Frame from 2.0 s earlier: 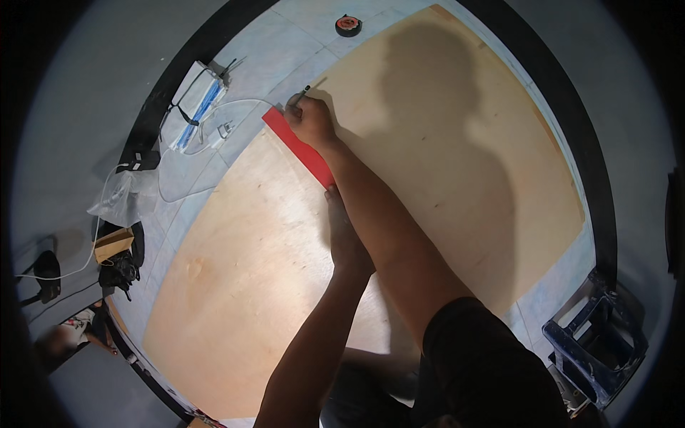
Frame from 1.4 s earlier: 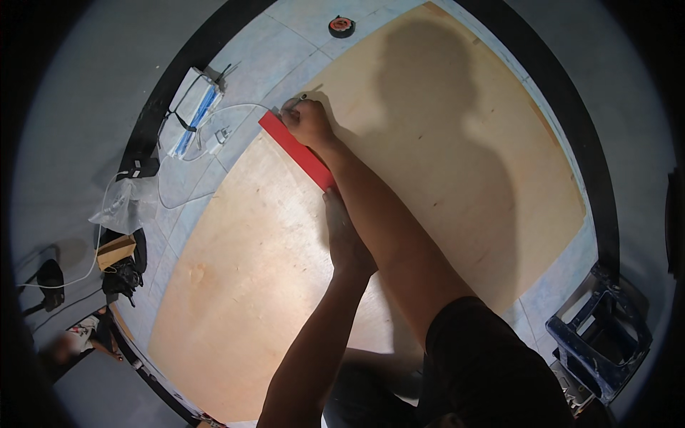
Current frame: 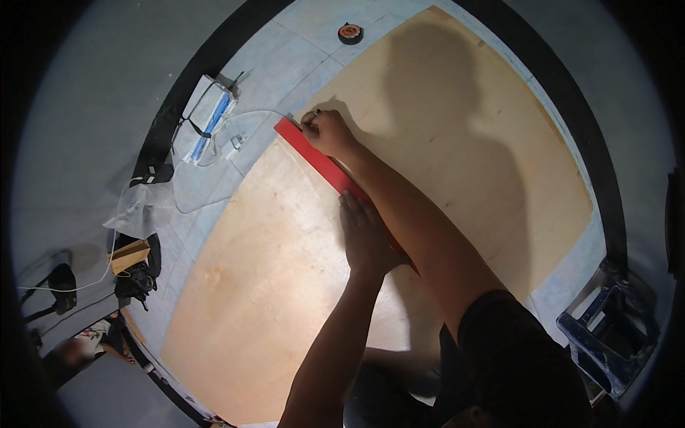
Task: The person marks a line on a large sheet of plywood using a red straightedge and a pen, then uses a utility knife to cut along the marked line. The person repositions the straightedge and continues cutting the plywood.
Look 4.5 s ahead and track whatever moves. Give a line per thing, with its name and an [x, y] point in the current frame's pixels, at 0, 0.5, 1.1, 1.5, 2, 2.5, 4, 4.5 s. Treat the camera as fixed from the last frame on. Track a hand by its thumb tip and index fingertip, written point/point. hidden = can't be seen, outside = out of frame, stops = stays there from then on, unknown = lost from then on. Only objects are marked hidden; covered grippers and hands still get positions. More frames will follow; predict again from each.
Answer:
long red straightedge: [394, 244] [412, 255] [419, 259] [425, 272] [437, 283] [440, 291] [447, 304] [458, 312]
black pencil: [312, 118] [380, 194] [409, 221] [409, 225] [441, 260] [472, 305] [502, 330] [484, 341]
left hand: [411, 250]/[364, 193] [414, 259]/[358, 191] [411, 254]/[353, 190] [398, 249]/[351, 195] [395, 250]/[352, 186] [387, 243]/[344, 184] [378, 233]/[339, 180] [376, 230]/[330, 179]
right hand: [302, 125]/[305, 127] [369, 195]/[367, 190] [401, 225]/[397, 214] [399, 231]/[396, 226] [433, 264]/[431, 260] [466, 306]/[464, 301] [492, 328]/[493, 321] [472, 340]/[487, 329]

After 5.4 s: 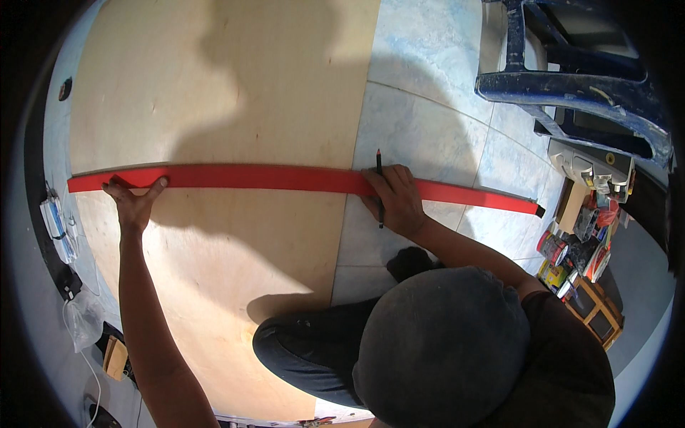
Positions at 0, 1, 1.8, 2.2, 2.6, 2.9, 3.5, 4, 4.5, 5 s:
long red straightedge: [308, 179] [305, 177] [276, 177] [269, 176] [100, 183] [101, 182] [180, 179] [239, 176] [250, 174] [253, 177]
black pencil: [380, 186] [380, 189] [379, 171] [152, 125] [103, 156] [112, 149] [111, 146] [138, 145] [151, 147] [194, 147]
left hand: [161, 179]/[106, 181] [163, 176]/[106, 176] [201, 180]/[128, 175] [203, 182]/[127, 178] [201, 177]/[135, 160] [204, 175]/[132, 167] [204, 177]/[124, 170] stops
right hand: [368, 195]/[366, 171] [368, 195]/[364, 170] [368, 193]/[366, 166] [140, 141]/[143, 141] [103, 169]/[109, 164] [109, 162]/[116, 161] [114, 161]/[117, 159] [139, 162]/[143, 158] [152, 162]/[161, 158] [193, 162]/[192, 159]

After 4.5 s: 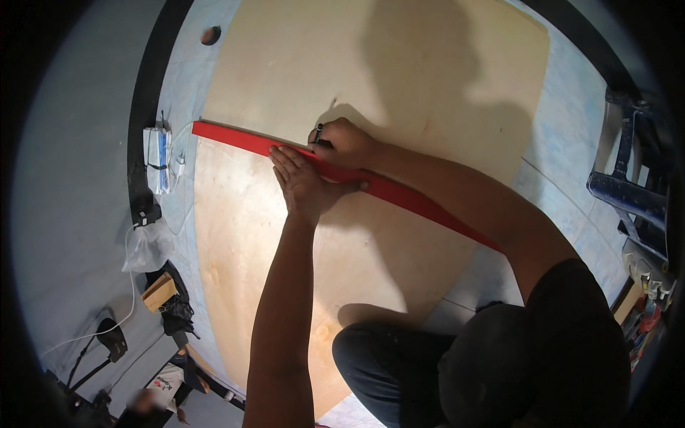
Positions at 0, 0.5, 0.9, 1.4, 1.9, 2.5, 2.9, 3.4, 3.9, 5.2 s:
long red straightedge: [405, 197] [406, 201] [406, 202] [409, 198] [427, 205] [442, 217] [448, 219] [450, 220] [436, 214] [321, 276]
black pencil: [318, 135] [365, 155] [399, 173] [438, 188] [483, 212] [497, 228] [510, 233] [528, 230] [516, 237] [448, 268]
left hand: [361, 185]/[280, 147] [361, 185]/[280, 147] [360, 183]/[280, 147] [356, 181]/[276, 142] [351, 180]/[276, 143] [342, 182]/[271, 146] [339, 182]/[271, 145] [343, 181]/[272, 144] [347, 181]/[273, 147] [355, 317]/[310, 327]
right hand: [315, 149]/[324, 149] [361, 167]/[359, 164] [393, 182]/[391, 177] [427, 192]/[424, 189] [464, 211]/[461, 208] [483, 226]/[479, 222] [497, 234]/[494, 231] [512, 225]/[509, 216] [499, 254]/[508, 234] [447, 302]/[446, 290]

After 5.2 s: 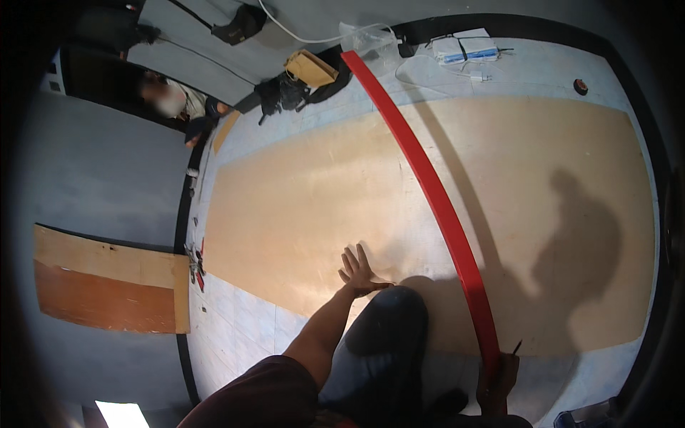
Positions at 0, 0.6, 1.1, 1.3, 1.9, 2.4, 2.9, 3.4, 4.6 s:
long red straightedge: [460, 251] [439, 214] [409, 158] [390, 150] [379, 114] [374, 97] [369, 101] [397, 96] [378, 84]
black pencil: [516, 350] [506, 257] [475, 167] [448, 151] [404, 99] [386, 84] [374, 97] [369, 95] [405, 99]
left hand: [392, 289]/[356, 246] [390, 304]/[362, 251] [393, 302]/[370, 254] [393, 304]/[371, 257] [395, 272]/[365, 255] [439, 160]/[409, 147] [438, 170]/[406, 156] [436, 180]/[405, 160] [437, 169]/[409, 158]
right hand: [484, 364]/[496, 359] [482, 281]/[490, 272] [462, 197]/[466, 187] [441, 178]/[444, 168] [404, 119]/[402, 109] [384, 99]/[380, 89] [371, 105]/[370, 96] [367, 104]/[367, 96] [401, 93]/[395, 87]

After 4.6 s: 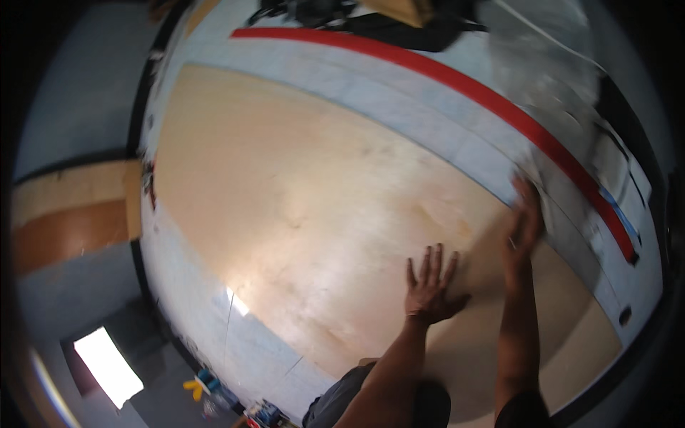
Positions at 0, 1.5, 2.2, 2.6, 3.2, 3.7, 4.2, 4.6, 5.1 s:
black pencil: [516, 227] [419, 393] [400, 391] [397, 395] hidden hidden [456, 422] hidden hidden
large thin plywood sheet: [359, 246] [359, 246] [359, 246] [359, 246] [423, 304] [422, 296] [392, 301] [377, 318] [408, 415]
left hand: [466, 297]/[450, 251] [343, 362]/[324, 320] [324, 363]/[335, 356] [326, 359]/[338, 353] [310, 320]/[309, 317] [306, 320]/[307, 324] [299, 347]/[299, 349] [280, 375]/[278, 374] [202, 421]/[205, 417]
right hand: [519, 204]/[521, 180] [405, 398]/[426, 382] [398, 403]/[395, 388] [395, 404]/[394, 393] [488, 414]/[486, 408] [491, 402]/[493, 399] [465, 424]/[464, 419] outside outside

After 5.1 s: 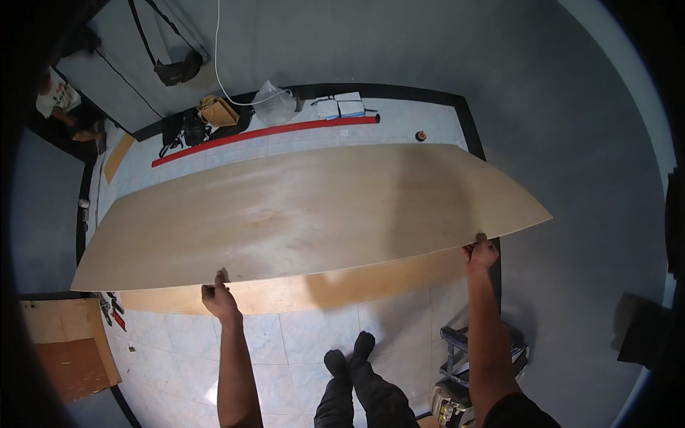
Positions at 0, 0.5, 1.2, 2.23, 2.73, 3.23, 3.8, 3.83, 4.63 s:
long red straightedge: [268, 131] [268, 131] [268, 131] [273, 133] [262, 137] [264, 95] outside outside outside
large thin plywood sheet: [305, 214] [315, 132] [251, 71] [237, 178] [227, 187] [202, 130] [198, 98] [200, 94] [249, 85]
left hand: [217, 273]/[218, 278] [169, 168]/[169, 184] [180, 96]/[182, 115] [159, 170]/[159, 197] [161, 178]/[162, 207] [206, 147]/[208, 159] [215, 96]/[212, 104] [216, 94]/[212, 103] [212, 68]/[222, 72]
right hand: [479, 232]/[476, 237] [499, 143]/[492, 157] [496, 62]/[503, 57] [306, 137]/[305, 132] [312, 137]/[308, 130] [314, 101]/[316, 97] outside/[511, 2] outside/[528, 5] unknown

